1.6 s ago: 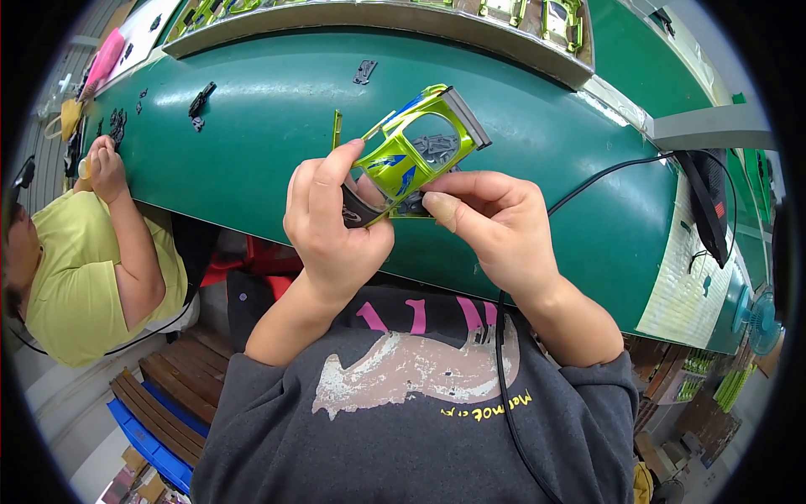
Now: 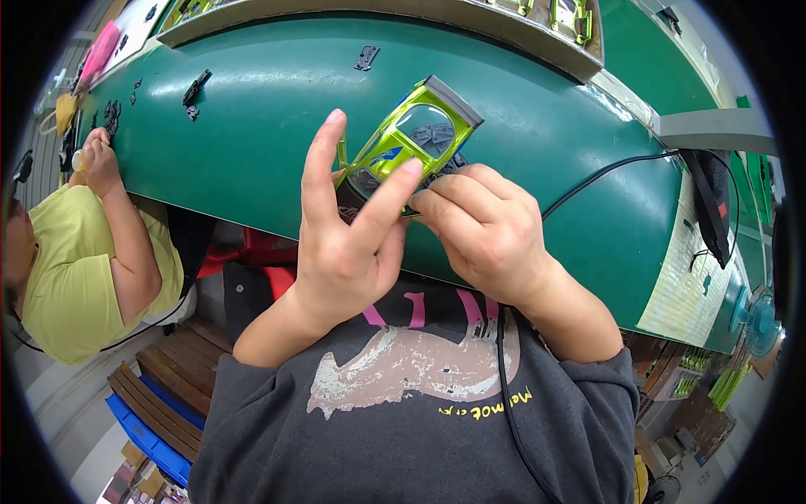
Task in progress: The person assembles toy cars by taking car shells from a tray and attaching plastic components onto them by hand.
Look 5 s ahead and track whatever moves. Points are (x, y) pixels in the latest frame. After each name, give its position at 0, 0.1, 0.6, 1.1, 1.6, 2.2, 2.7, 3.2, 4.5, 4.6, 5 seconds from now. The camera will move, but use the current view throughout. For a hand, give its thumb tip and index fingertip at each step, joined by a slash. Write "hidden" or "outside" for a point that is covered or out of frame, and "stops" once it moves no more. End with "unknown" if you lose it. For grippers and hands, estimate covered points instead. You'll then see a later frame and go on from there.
green toy car shell: (405, 149) (404, 150) (395, 153) (400, 159) (386, 156) (297, 141) (278, 159) (331, 177) (451, 284) (452, 287) (460, 303)
black plastic door panel: (412, 209) (414, 210) (426, 215) (420, 227) (405, 214) (323, 198) (301, 225) (331, 253) (419, 326) (420, 328) (422, 342)
black plastic door panel: (366, 58) (366, 58) (366, 58) (366, 58) (366, 58) (366, 58) (366, 58) (416, 55) (443, 232) (446, 232) (462, 240)
left hand: (384, 212)/(417, 166) (385, 211)/(421, 179) (386, 218)/(394, 203) (385, 225)/(393, 216) (356, 201)/(340, 142) (300, 180)/(257, 148) (289, 200)/(247, 162) (315, 212)/(282, 158) (407, 274)/(436, 189) (407, 280)/(437, 192) (420, 288)/(439, 239)
right hand: (434, 219)/(422, 197) (437, 224)/(426, 198) (424, 225)/(435, 202) (419, 237)/(432, 221) (408, 235)/(422, 208) (461, 185)/(433, 139) (400, 61)/(373, 43) (428, 58)/(422, 52) (461, 234)/(470, 223) (464, 233)/(474, 218) (453, 252)/(453, 233)

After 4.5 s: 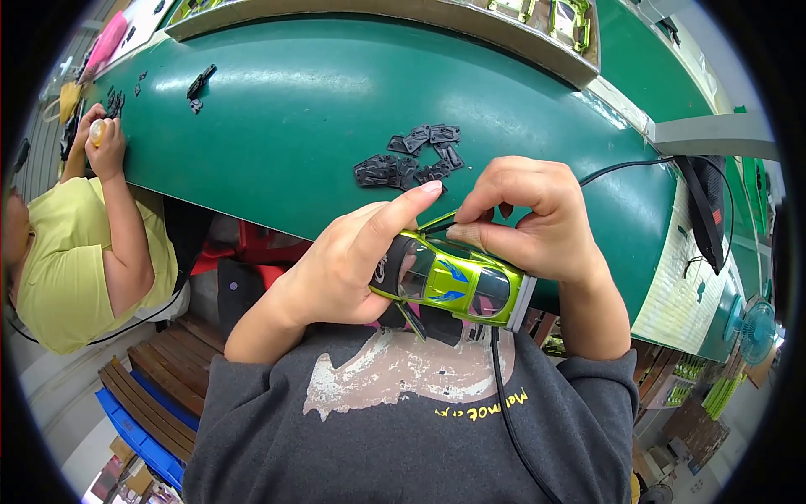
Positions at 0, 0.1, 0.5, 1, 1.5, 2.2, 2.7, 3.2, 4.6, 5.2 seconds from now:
green toy car shell: (447, 280) (447, 282) (456, 298) (455, 296) (445, 293) (409, 164) (390, 154) (442, 285) (412, 192) outside
black plastic door panel: (414, 320) (415, 322) (417, 337) (413, 336) (403, 341) (348, 158) (317, 169) (400, 330) hidden hidden
black plastic door panel: (441, 226) (443, 225) (459, 234) (448, 232) (432, 230) (429, 208) (427, 192) (437, 222) hidden hidden
left hand: (403, 271)/(434, 184) (403, 276)/(436, 187) (416, 284)/(436, 233) (409, 288)/(430, 255) (395, 294)/(418, 247) (381, 187)/(412, 192) (360, 186)/(396, 184) (406, 277)/(414, 204) (361, 202)/(367, 145) outside
right hand: (457, 231)/(467, 219) (460, 229)/(471, 214) (449, 248)/(449, 229) (455, 240)/(451, 222) (442, 239)/(430, 217) (446, 216)/(441, 198) (465, 185)/(465, 160) (453, 234)/(445, 209) (444, 235)/(461, 118) (491, 138)/(516, 94)

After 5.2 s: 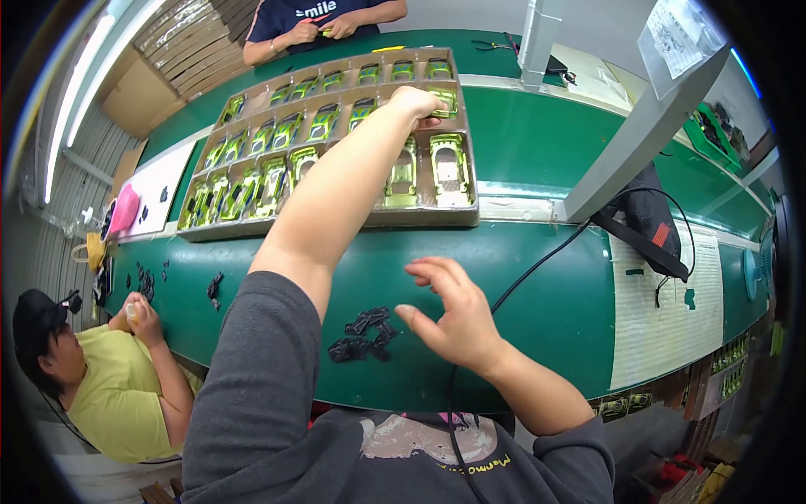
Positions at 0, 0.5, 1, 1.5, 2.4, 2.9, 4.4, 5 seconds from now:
green toy car shell: (395, 121) (408, 112) (405, 183) (360, 392) (382, 406) (350, 364) (353, 396) (300, 349)
left hand: (447, 106)/(441, 107) (413, 112)/(383, 105) (407, 196)/(377, 192) (331, 388)/(361, 350) (370, 403)/(384, 347) (344, 368)/(344, 340) (366, 395)/(344, 344) (322, 351)/(294, 323)
right hand: (402, 310)/(410, 270) (402, 310)/(408, 276) (408, 286)/(448, 230) (395, 394)/(364, 355) (412, 391)/(409, 382) (395, 384)/(392, 376) (389, 333)/(389, 321) (390, 339)/(385, 325)

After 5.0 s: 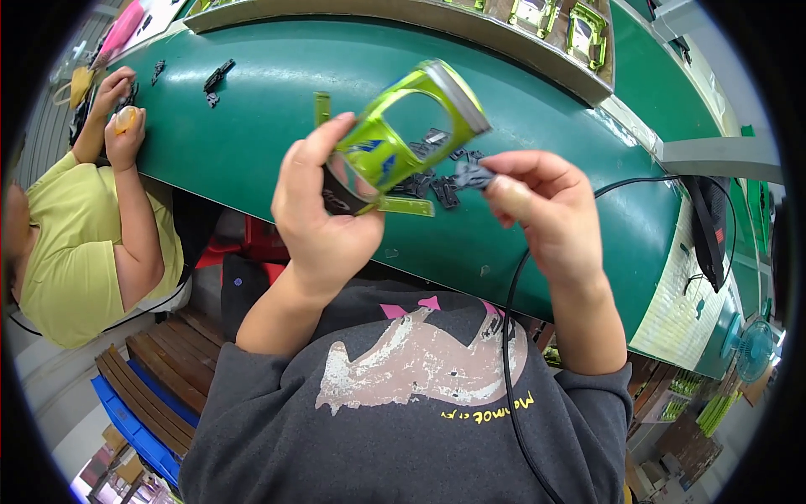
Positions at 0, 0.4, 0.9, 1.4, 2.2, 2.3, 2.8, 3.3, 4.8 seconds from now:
green toy car shell: (397, 139) (456, 165) (349, 94) (347, 116) (422, 141) (441, 148) (457, 153) (453, 152) (446, 162)
black plastic door panel: (472, 176) (450, 214) (409, 198) hidden hidden hidden hidden hidden hidden
black plastic door panel: hidden hidden (445, 189) (443, 188) (438, 187) (437, 199) (439, 204) (436, 210) (447, 224)
left hand: (361, 176)/(346, 116) (397, 183)/(406, 131) (339, 138)/(305, 87) (338, 154)/(300, 109) (374, 174)/(376, 124) (386, 177)/(393, 125) (392, 172)/(409, 126) (391, 190)/(407, 131) (416, 222)/(433, 214)
right hand: (490, 184)/(481, 163) (455, 213)/(456, 196) (453, 218)/(455, 203) (427, 207)/(410, 187) (456, 186)/(448, 176) (456, 194)/(448, 182) (456, 208)/(451, 190) (439, 219)/(443, 197) (445, 237)/(459, 221)

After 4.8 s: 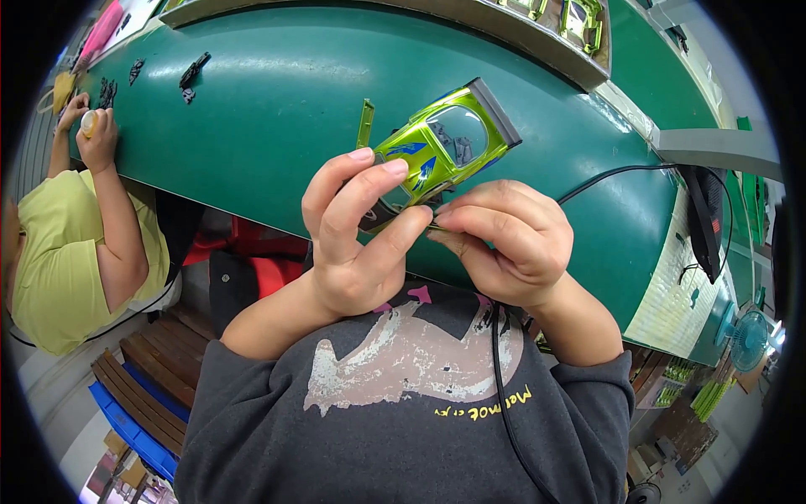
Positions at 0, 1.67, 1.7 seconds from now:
green toy car shell: (435, 151) (369, 157) (363, 191)
black plastic door panel: (436, 217) (324, 235) (326, 272)
left hand: (403, 215)/(421, 206) (358, 218)/(361, 157) (356, 223)/(340, 160)
right hand: (434, 231)/(449, 214) (469, 127)/(470, 114) (460, 117)/(460, 105)

